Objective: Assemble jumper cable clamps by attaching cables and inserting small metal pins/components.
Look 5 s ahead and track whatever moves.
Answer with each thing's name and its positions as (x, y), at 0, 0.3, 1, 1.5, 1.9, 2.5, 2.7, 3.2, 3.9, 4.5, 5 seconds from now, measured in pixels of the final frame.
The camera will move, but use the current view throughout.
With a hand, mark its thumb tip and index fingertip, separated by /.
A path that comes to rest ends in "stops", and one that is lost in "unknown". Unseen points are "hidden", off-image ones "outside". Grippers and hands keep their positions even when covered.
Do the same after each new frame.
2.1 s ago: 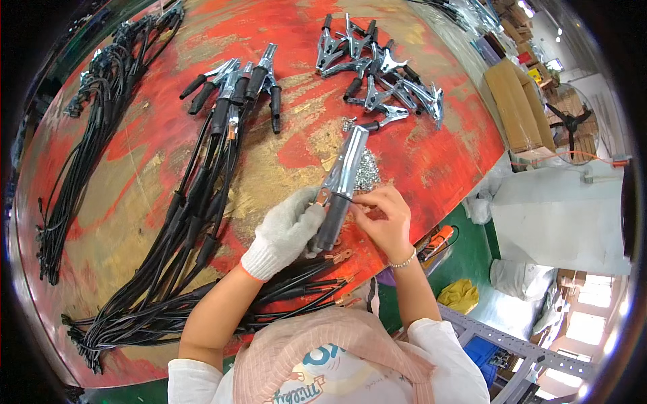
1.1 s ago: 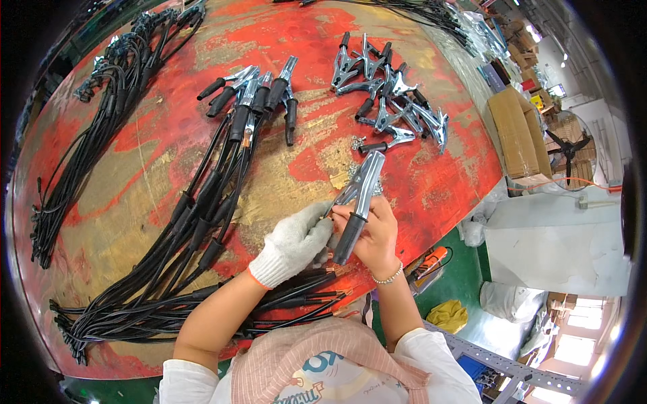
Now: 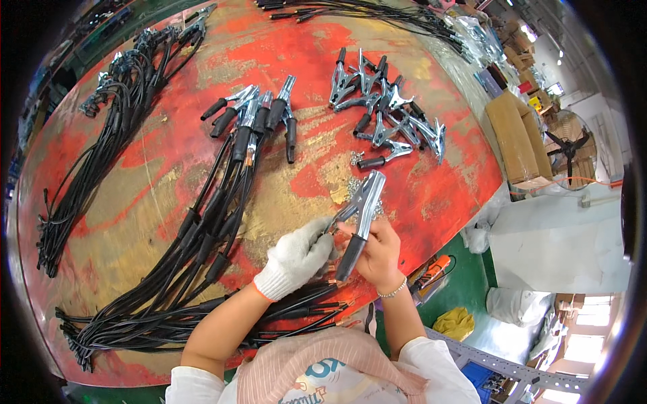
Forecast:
silver clamp with black grip: (360, 217) (319, 186) (256, 120) stops
silver clamp with black grip: hidden hidden (438, 133) (388, 233) (382, 239) (378, 259) (380, 260) (375, 257) (370, 231) (372, 229) (370, 239)
black cable with copper lug: (207, 306) (211, 280) hidden hidden hidden hidden hidden hidden hidden hidden hidden
black cable with copper lug: hidden hidden (197, 325) (206, 325) (228, 322) (227, 320) (228, 319) (226, 319) (213, 312) stops
left hand: (326, 238)/(330, 222) (295, 213)/(293, 193) (283, 276)/(273, 268) (255, 260)/(253, 260) (312, 252)/(312, 248) (327, 267)/(316, 270) (329, 267)/(317, 269) (333, 260)/(331, 249) (328, 249)/(328, 240) (327, 247)/(327, 245) (327, 253)/(329, 253)
right hand: (345, 241)/(345, 231) (376, 196)/(375, 187) (456, 140)/(451, 132) (421, 218)/(404, 202) (404, 231)/(401, 221) (393, 254)/(395, 230) (396, 257)/(397, 231) (390, 251)/(397, 227) (373, 168)/(378, 163) (367, 152)/(372, 151) (346, 242)/(347, 232)

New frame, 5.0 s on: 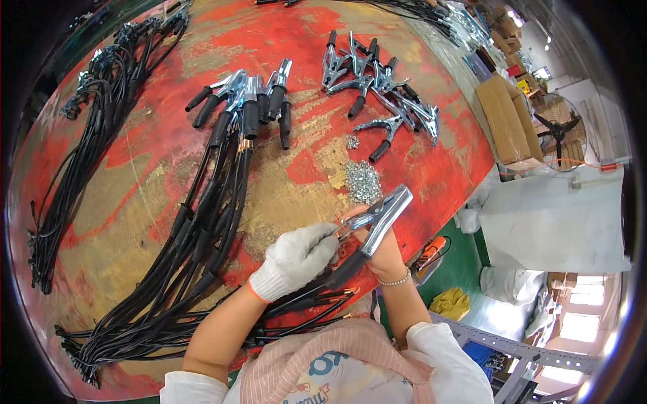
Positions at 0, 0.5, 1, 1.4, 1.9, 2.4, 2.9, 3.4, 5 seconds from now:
silver clamp with black grip: (374, 224) (378, 232) (325, 187) (341, 201) (354, 203) (353, 203) (357, 205) (354, 203) (253, 104)
silver clamp with black grip: (386, 131) (386, 131) (386, 131) (386, 131) (386, 131) (386, 131) (386, 131) (386, 131) (451, 195)
left hand: (331, 241)/(333, 241) (333, 242)/(337, 228) (309, 213)/(317, 203) (314, 223)/(317, 209) (321, 227)/(323, 208) (321, 226)/(322, 207) (322, 230)/(324, 211) (320, 228)/(322, 210) (301, 248)/(297, 245)
right hand: (348, 228)/(349, 217) (365, 232)/(362, 222) (367, 217)/(365, 209) (363, 216)/(364, 211) (335, 218)/(339, 209) (327, 219)/(336, 209) (347, 229)/(340, 217) (342, 233)/(339, 217) (439, 213)/(436, 196)

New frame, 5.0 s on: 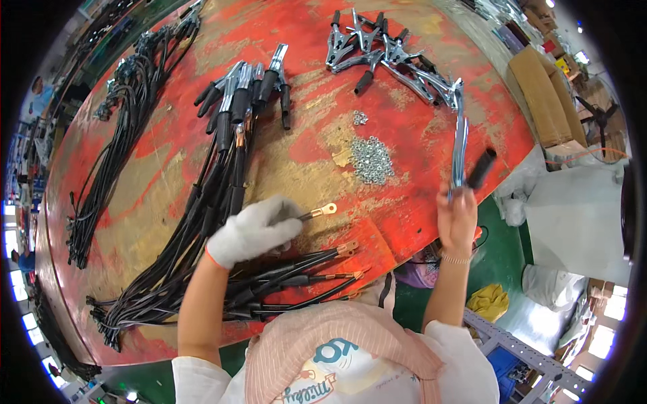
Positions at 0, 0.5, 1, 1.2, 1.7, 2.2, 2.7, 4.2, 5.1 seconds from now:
silver clamp with black grip: (465, 172) (432, 208) (389, 216) (386, 217) (385, 219) (383, 221) (363, 198) (369, 192) (351, 175)
black cable with copper lug: (202, 278) (206, 265) (216, 276) (217, 275) (221, 276) (222, 278) (221, 273) (219, 278) (225, 270)
left hand: (297, 226)/(298, 223) (307, 192)/(313, 196) (340, 231)/(335, 236) (340, 230)/(334, 235) (339, 226)/(334, 229) (339, 224)/(334, 228) (333, 205)/(338, 193) (336, 205)/(342, 195) (325, 194)/(329, 171)
right hand: (456, 195)/(455, 175) (455, 217)/(444, 197) (421, 208)/(403, 183) (417, 217)/(400, 185) (413, 218)/(398, 188) (412, 221)/(396, 190) (422, 169)/(382, 152) (363, 144)/(362, 141) (385, 187)/(382, 178)

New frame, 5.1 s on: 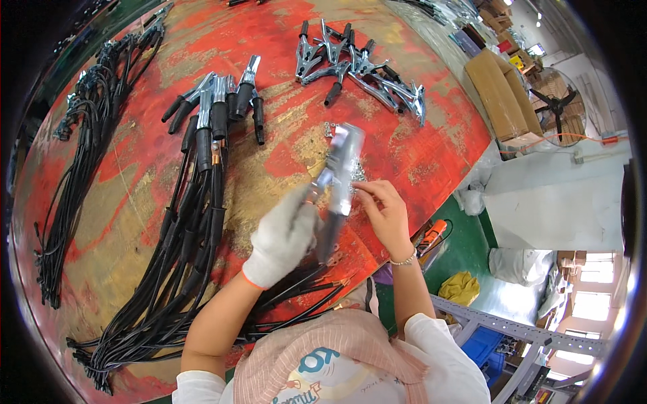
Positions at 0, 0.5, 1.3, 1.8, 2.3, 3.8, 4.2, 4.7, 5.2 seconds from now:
silver clamp with black grip: (339, 187) (302, 175) (333, 183) (321, 179) (335, 180) (333, 181) (338, 183) stops
left hand: (310, 207)/(310, 183) (302, 194)/(306, 184) (311, 207)/(317, 188) (304, 201)/(310, 187) (311, 206)/(315, 189) (310, 207)/(314, 191) (310, 207)/(312, 188) (311, 206)/(315, 187) (311, 211)/(314, 192)
right hand: (362, 195)/(359, 185) (346, 201)/(348, 196) (340, 199)/(342, 194) (340, 201)/(342, 193) (335, 202)/(338, 190) (323, 203)/(324, 189) (320, 198)/(320, 185) (316, 196)/(320, 183) (323, 208)/(321, 196)

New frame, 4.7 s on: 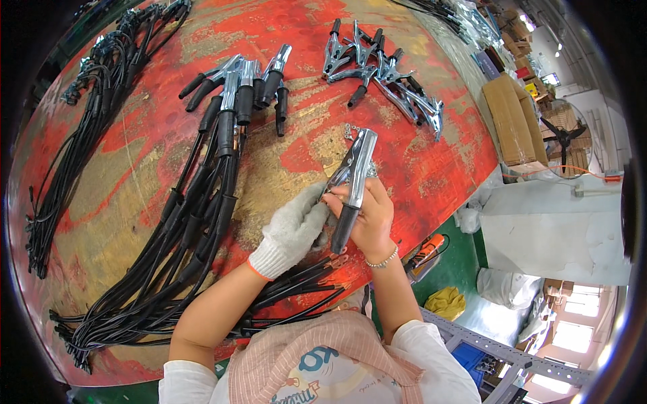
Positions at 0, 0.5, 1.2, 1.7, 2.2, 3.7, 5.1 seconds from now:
silver clamp with black grip: (352, 187) (353, 190) (294, 132) (294, 135) (304, 135) stops
silver clamp with black grip: hidden hidden (430, 108) (430, 104) (446, 182) (435, 240) (390, 240)
black cable with copper lug: (212, 288) (215, 290) (198, 299) (191, 281) (225, 265) stops
left hand: (324, 207)/(329, 188) (323, 212)/(327, 193) (271, 182)/(259, 144) (270, 174)/(257, 154) (290, 224)/(291, 202) (284, 245)/(283, 240) (333, 242)/(327, 239)
right hand: (330, 198)/(336, 185) (336, 211)/(336, 199) (410, 146)/(419, 129) (415, 105)/(418, 98) (454, 188)/(430, 187) (426, 261)/(440, 240) (402, 249)/(395, 212)

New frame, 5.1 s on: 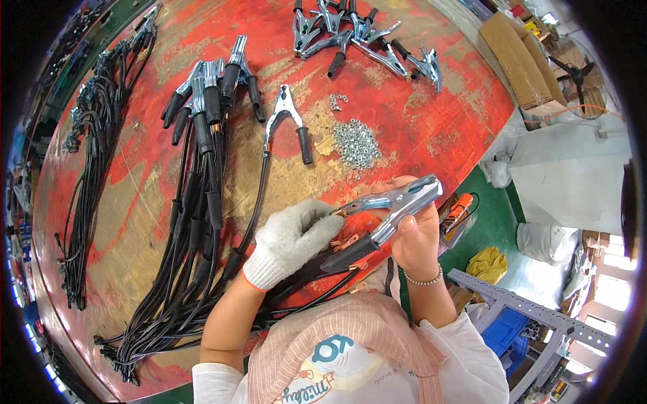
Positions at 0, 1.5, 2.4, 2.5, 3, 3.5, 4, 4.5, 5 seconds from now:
silver clamp with black grip: (386, 212) (364, 187) (386, 214) (399, 225) (310, 165) (350, 180) stops
left hand: (333, 222)/(330, 219) (329, 208)/(330, 199) (336, 226)/(339, 202) (337, 230)/(345, 203) (308, 189)/(316, 179) (323, 205)/(323, 185) stops
right hand: (403, 220)/(395, 179) (345, 109)/(345, 104) (370, 211)/(364, 208) (370, 222)/(359, 212) (362, 181)/(366, 175) (335, 195)/(338, 185) (333, 198)/(335, 187) (331, 200)/(334, 187) (331, 202)/(336, 190)

